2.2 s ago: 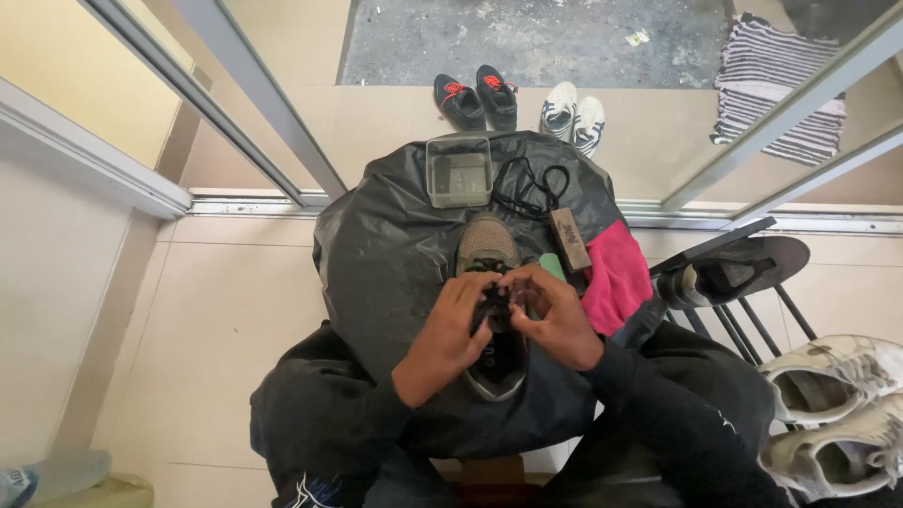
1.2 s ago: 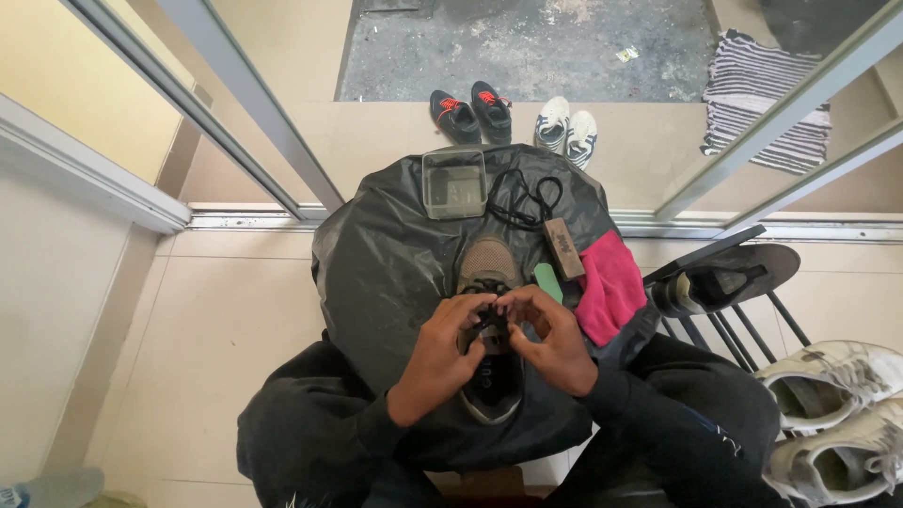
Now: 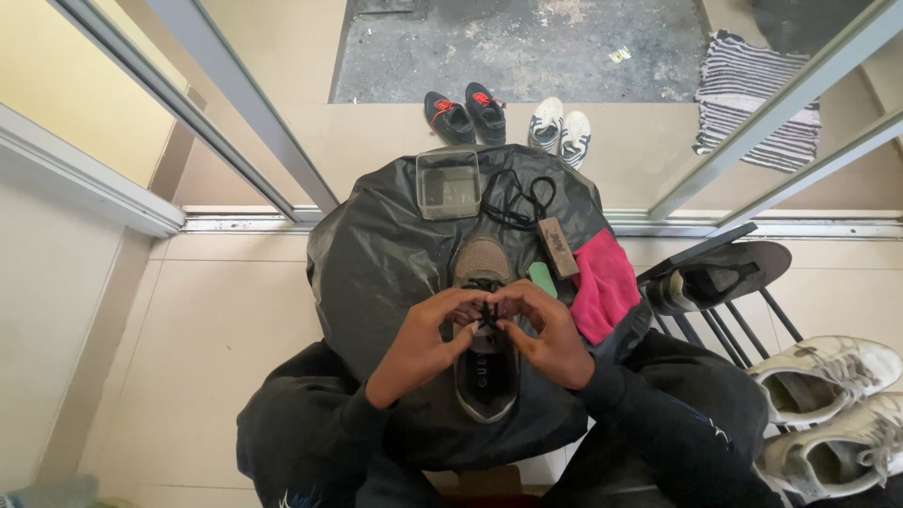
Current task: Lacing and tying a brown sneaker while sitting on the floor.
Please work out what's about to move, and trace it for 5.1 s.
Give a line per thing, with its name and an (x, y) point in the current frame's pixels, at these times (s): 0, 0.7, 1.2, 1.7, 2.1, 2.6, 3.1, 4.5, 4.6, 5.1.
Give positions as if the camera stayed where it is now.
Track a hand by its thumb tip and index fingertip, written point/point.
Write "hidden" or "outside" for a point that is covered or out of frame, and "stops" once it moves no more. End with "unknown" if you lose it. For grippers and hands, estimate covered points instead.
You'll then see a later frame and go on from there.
left hand: (477, 323)/(489, 293) (470, 327)/(483, 291) (475, 322)/(485, 292) (476, 313)/(474, 295) (476, 308)/(472, 289) (473, 304)/(475, 286) (479, 302)/(483, 286) (488, 310)/(489, 297) (489, 311)/(489, 296) (475, 302)/(474, 293)
right hand: (497, 320)/(490, 297) (499, 320)/(490, 295) (496, 317)/(495, 297) (503, 313)/(500, 302) (498, 311)/(497, 290) (494, 309)/(493, 292) (499, 307)/(496, 295) (491, 301)/(492, 288) (491, 302)/(491, 289) (501, 302)/(500, 294)

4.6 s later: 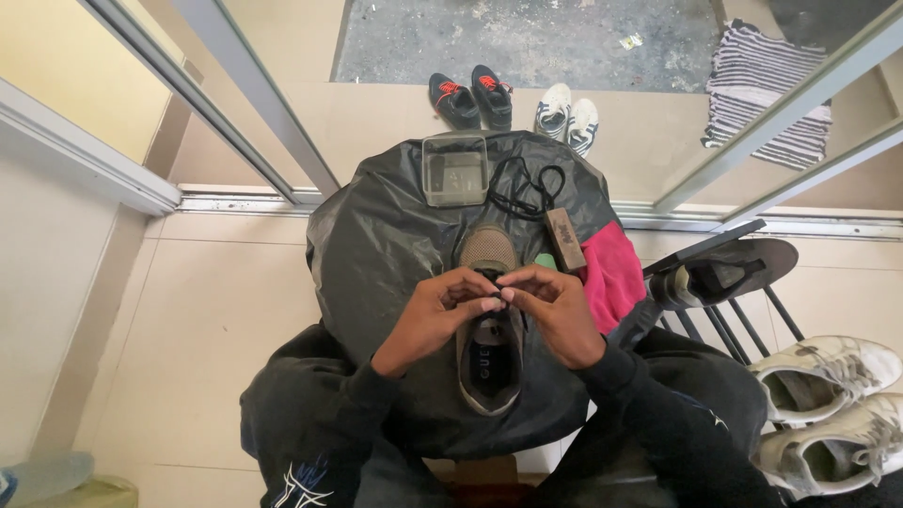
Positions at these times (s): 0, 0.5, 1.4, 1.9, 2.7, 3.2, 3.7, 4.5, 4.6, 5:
left hand: (498, 302)/(499, 287) (483, 292)/(482, 283) (502, 306)/(488, 287) (497, 306)/(490, 279) (486, 304)/(490, 279) (478, 278)/(492, 280) (488, 300)/(497, 299) (460, 291)/(461, 299) (465, 290)/(466, 295) (478, 297)/(478, 291)
right hand: (499, 293)/(500, 279) (509, 293)/(508, 285) (498, 297)/(492, 290) (496, 305)/(492, 293) (507, 302)/(500, 309) (501, 315)/(494, 310) (495, 319)/(491, 314) (514, 308)/(518, 314) (510, 307)/(516, 315) (518, 314)/(512, 317)

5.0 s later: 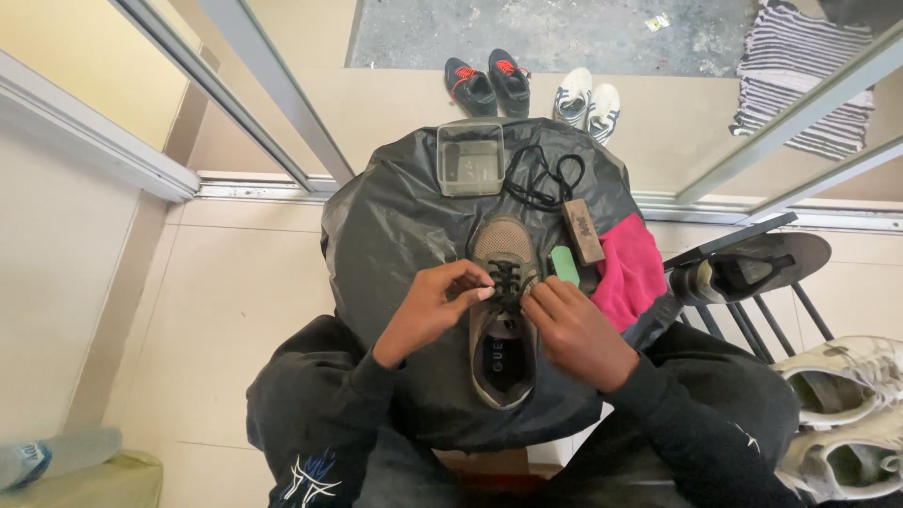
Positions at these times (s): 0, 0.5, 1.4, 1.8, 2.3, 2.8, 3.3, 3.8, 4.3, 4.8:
left hand: (491, 291)/(491, 284) (473, 280)/(469, 287) (494, 327)/(497, 274) (501, 329)/(514, 296) (498, 331)/(507, 321) (481, 311)/(489, 303) (482, 314)/(486, 307) (482, 316)/(481, 304) (489, 318)/(489, 309) (481, 304)/(481, 307)
right hand: (531, 308)/(525, 312) (535, 312)/(537, 333) (511, 332)/(516, 287) (510, 353)/(505, 333) (516, 287)/(482, 298) (512, 300)/(505, 295) (520, 308)/(519, 305) (538, 303)/(529, 294) (519, 316)/(513, 305) (525, 315)/(528, 311)

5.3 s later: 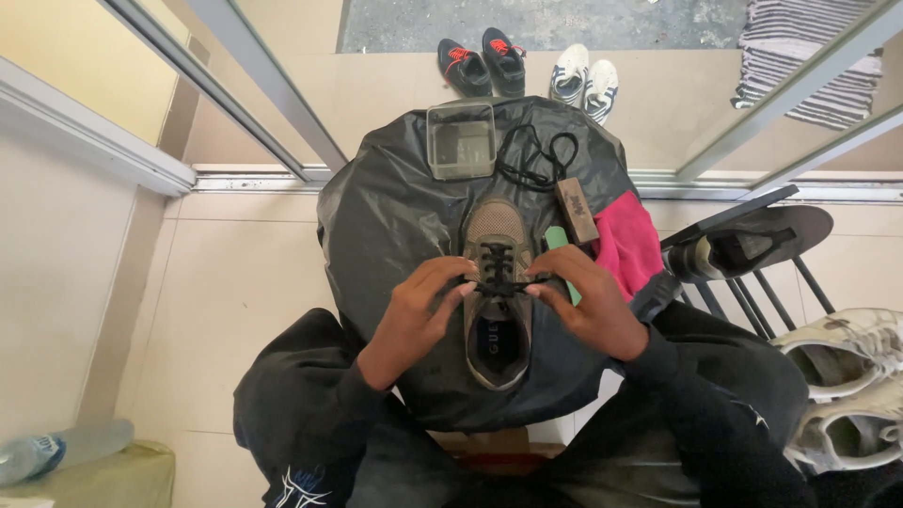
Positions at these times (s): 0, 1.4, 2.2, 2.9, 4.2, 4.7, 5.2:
left hand: (470, 288)/(475, 269) (483, 294)/(482, 278) (488, 306)/(492, 281) (478, 285)/(472, 296) (479, 280)/(467, 309) (489, 331)/(460, 262) (499, 330)/(478, 275)
right hand: (529, 289)/(525, 274) (518, 295)/(515, 280) (512, 295)/(509, 281) (529, 286)/(531, 303) (521, 296)/(516, 305) (516, 336)/(525, 267) (537, 336)/(552, 281)

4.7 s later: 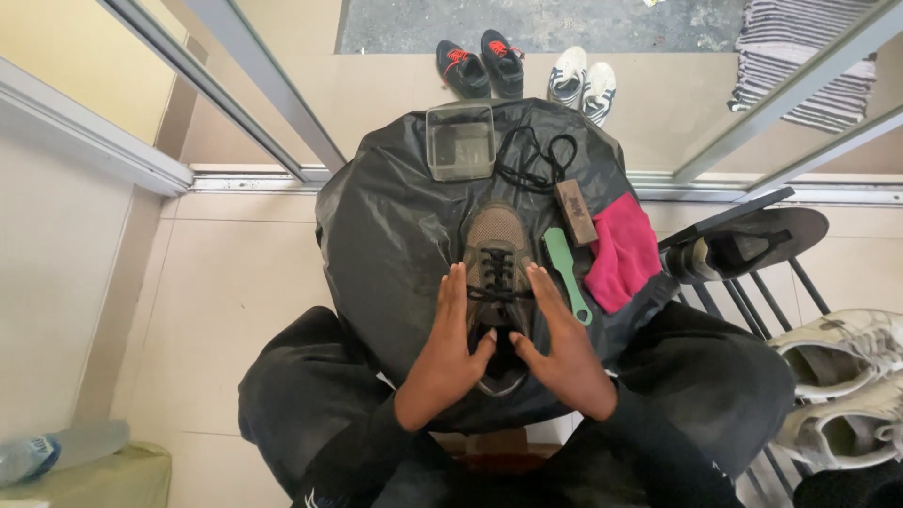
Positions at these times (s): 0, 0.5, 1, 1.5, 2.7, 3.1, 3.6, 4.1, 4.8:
brown sneaker with black laces: (498, 298) (510, 291) (774, 280) (825, 288) (800, 289) stops
brown sneaker without laces: (746, 246) (746, 246) (746, 246) (746, 246) (752, 236) (793, 233) (638, 223) (489, 295) (492, 299)
left hand: (490, 331)/(461, 263) (500, 331)/(479, 276) (794, 266)/(806, 234) (835, 277)/(851, 262) (728, 233)/(739, 220) (780, 226)/(785, 216) (623, 230)/(624, 202) (470, 312)/(467, 289) (481, 257)/(482, 248)
right hand: (517, 336)/(525, 268) (539, 337)/(553, 281) (828, 312)/(875, 284) (870, 312)/outside (731, 259)/(765, 257) (800, 259)/(831, 255) (692, 249)/(695, 225) (515, 312)/(514, 291) (564, 152)/(561, 152)

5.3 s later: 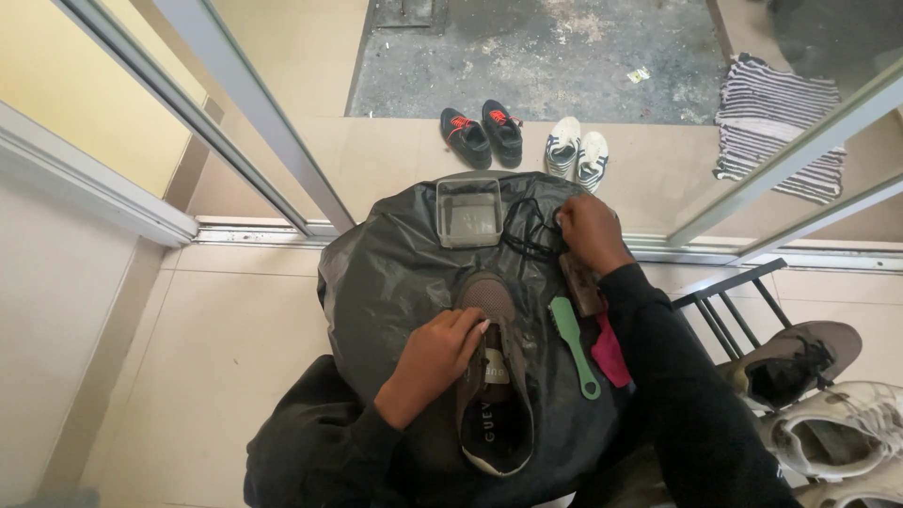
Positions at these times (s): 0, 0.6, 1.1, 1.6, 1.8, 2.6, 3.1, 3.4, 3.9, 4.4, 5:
left hand: (484, 329)/(483, 319) (483, 326)/(482, 320) (488, 338)/(489, 337) (489, 340)/(495, 334) (494, 341)/(494, 333) (501, 339)/(498, 325) (499, 337)/(500, 325) (501, 337)/(501, 323) (497, 335)/(495, 331) stops
right hand: (562, 216)/(562, 217) (566, 229)/(568, 228) (594, 215)/(593, 210) (535, 271)/(532, 257) (516, 312)/(511, 309) (539, 321)/(519, 321) (517, 315)/(509, 321) (520, 315)/(512, 322) (510, 331)/(514, 332) (499, 376)/(512, 334) (504, 339)/(512, 325)

